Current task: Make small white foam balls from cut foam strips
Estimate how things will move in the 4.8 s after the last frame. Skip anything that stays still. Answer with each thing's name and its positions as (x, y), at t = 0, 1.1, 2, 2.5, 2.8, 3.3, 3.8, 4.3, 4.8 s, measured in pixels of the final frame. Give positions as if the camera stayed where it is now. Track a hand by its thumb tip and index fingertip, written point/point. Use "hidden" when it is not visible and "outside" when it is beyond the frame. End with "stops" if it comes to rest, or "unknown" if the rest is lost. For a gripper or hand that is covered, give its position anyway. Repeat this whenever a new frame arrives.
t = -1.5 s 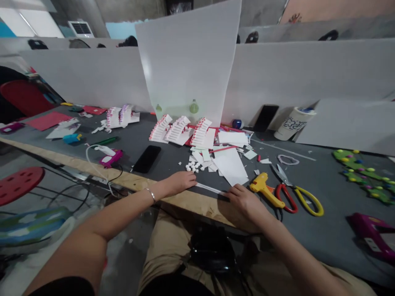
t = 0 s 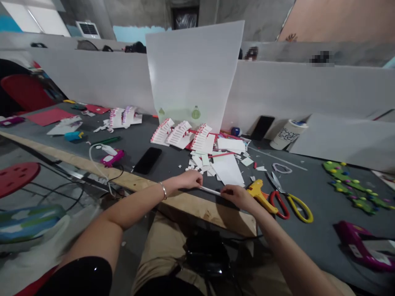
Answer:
thin white strip: (210, 191) (209, 189) (211, 190) (231, 182) (227, 179) (231, 186) (229, 181) (213, 189) (211, 190)
left hand: (198, 188)/(199, 189) (198, 184)/(200, 188) (201, 187)/(201, 189) (220, 190)/(219, 193) (223, 185)/(222, 189) (233, 191)/(227, 196) (229, 185)/(228, 192) (207, 187)/(207, 191) (205, 188)/(206, 189)
right hand: (221, 195)/(220, 196) (225, 195)/(219, 196) (225, 193)/(224, 196) (242, 177)/(244, 175) (231, 177)/(228, 177) (235, 175)/(235, 183) (229, 182)/(229, 186) (221, 189)/(221, 192) (221, 193)/(220, 193)

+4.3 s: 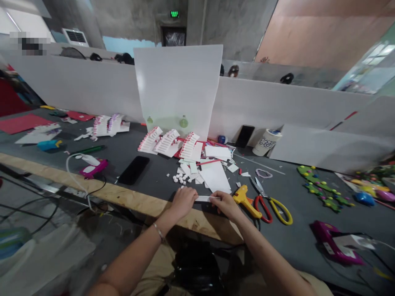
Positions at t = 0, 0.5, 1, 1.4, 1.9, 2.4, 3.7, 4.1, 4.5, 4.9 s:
thin white strip: (203, 198) (201, 200) (200, 200) (201, 200) (200, 198) (193, 198) (201, 200) stops
left hand: (197, 196)/(197, 200) (195, 197)/(196, 198) (194, 198)/(196, 201) (191, 201)/(195, 201) (193, 203)/(197, 202) (174, 199)/(180, 195) (192, 196)/(192, 198) (192, 197)/(194, 200) (189, 200)/(191, 202) (191, 197)/(191, 199)
right hand: (210, 197)/(211, 201) (211, 202)/(209, 202) (212, 203)/(206, 202) (213, 209)/(208, 204) (207, 210)/(201, 198) (211, 217)/(206, 203) (213, 204)/(211, 205) (213, 207)/(204, 205) (213, 212)/(206, 206) (213, 204)/(211, 207)

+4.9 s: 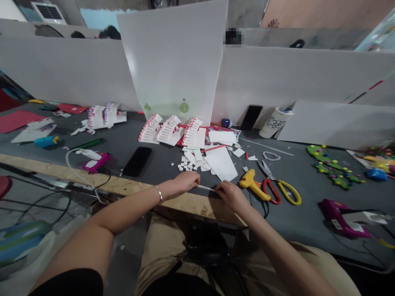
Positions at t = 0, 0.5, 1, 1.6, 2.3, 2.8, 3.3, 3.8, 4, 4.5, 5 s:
thin white strip: (206, 187) (214, 185) (240, 178) (245, 167) (249, 167) (245, 174) (243, 173) (247, 173) stops
left hand: (197, 185)/(197, 186) (203, 187)/(207, 186) (233, 180)/(233, 185) (230, 173)/(230, 184) (233, 177)/(235, 186) (223, 191)/(233, 187) (224, 194)/(231, 198) (228, 191)/(230, 195) (224, 189)/(227, 193) (227, 190)/(230, 192) (226, 189)/(225, 192)
right hand: (219, 190)/(217, 193) (225, 187)/(225, 189) (248, 177)/(247, 172) (243, 167)/(236, 171) (242, 169)/(237, 173) (237, 172)/(236, 172) (234, 174)/(232, 176) (239, 174)/(233, 176) (241, 175)/(233, 179) (245, 174)/(236, 177) (244, 174)/(236, 177)

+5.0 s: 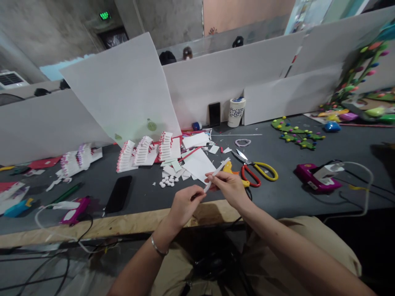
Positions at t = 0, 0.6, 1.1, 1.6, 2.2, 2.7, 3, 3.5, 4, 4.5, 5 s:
left hand: (204, 195)/(204, 198) (198, 195)/(202, 197) (198, 193)/(203, 188) (198, 192)/(202, 192) (200, 188)/(199, 192) (200, 186)/(200, 191) (198, 186)/(198, 190) (197, 187)/(201, 186) (196, 187)/(200, 181) (197, 187)/(200, 184) (198, 186)/(197, 183)
right hand: (208, 176)/(207, 181) (204, 179)/(203, 184) (204, 185)/(202, 184) (204, 184)/(202, 185) (204, 182)/(201, 184) (203, 181)/(202, 184) (202, 184)/(201, 186) (205, 180)/(204, 183) (204, 182)/(202, 183) (204, 183)/(204, 184) (200, 185)/(199, 187)

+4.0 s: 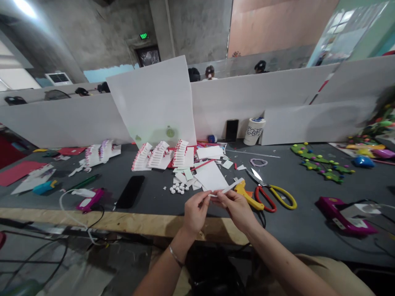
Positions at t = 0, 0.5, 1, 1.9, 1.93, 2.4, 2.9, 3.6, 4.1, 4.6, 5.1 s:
thin white strip: (227, 189) (228, 190) (226, 192) (225, 198) (225, 198) (222, 200) (228, 199) (228, 204) (229, 204) stops
left hand: (208, 197)/(213, 193) (210, 198)/(213, 195) (210, 197)/(209, 194) (211, 202)/(209, 203) (211, 202)/(208, 203) (213, 208)/(206, 210) (212, 206)/(212, 203) (211, 205)/(212, 201) (215, 205)/(208, 203) (214, 203)/(211, 202) (218, 203)/(215, 203)
right hand: (218, 194)/(215, 194) (218, 194)/(217, 197) (213, 196)/(212, 198) (213, 202)/(210, 200) (212, 202)/(210, 201) (211, 206)/(209, 206) (213, 203)/(213, 202) (214, 203)/(212, 203) (214, 204)/(212, 203) (216, 202)/(212, 201) (217, 203)/(215, 203)

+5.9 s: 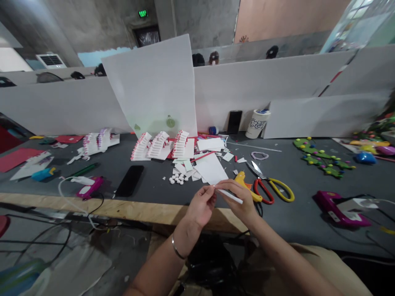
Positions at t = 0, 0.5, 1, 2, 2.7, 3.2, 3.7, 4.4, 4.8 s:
thin white strip: (228, 194) (227, 195) (228, 192) (213, 191) (216, 194) (214, 196) stops
left hand: (215, 187)/(212, 191) (218, 197)/(214, 192) (217, 191)/(214, 190) (215, 192)/(214, 191) (214, 196)/(216, 198) stops
right hand: (219, 192)/(215, 191) (217, 194)/(213, 195) (217, 192)/(216, 192) (214, 190)/(214, 198) (213, 195)/(221, 205) (213, 196)/(219, 203) stops

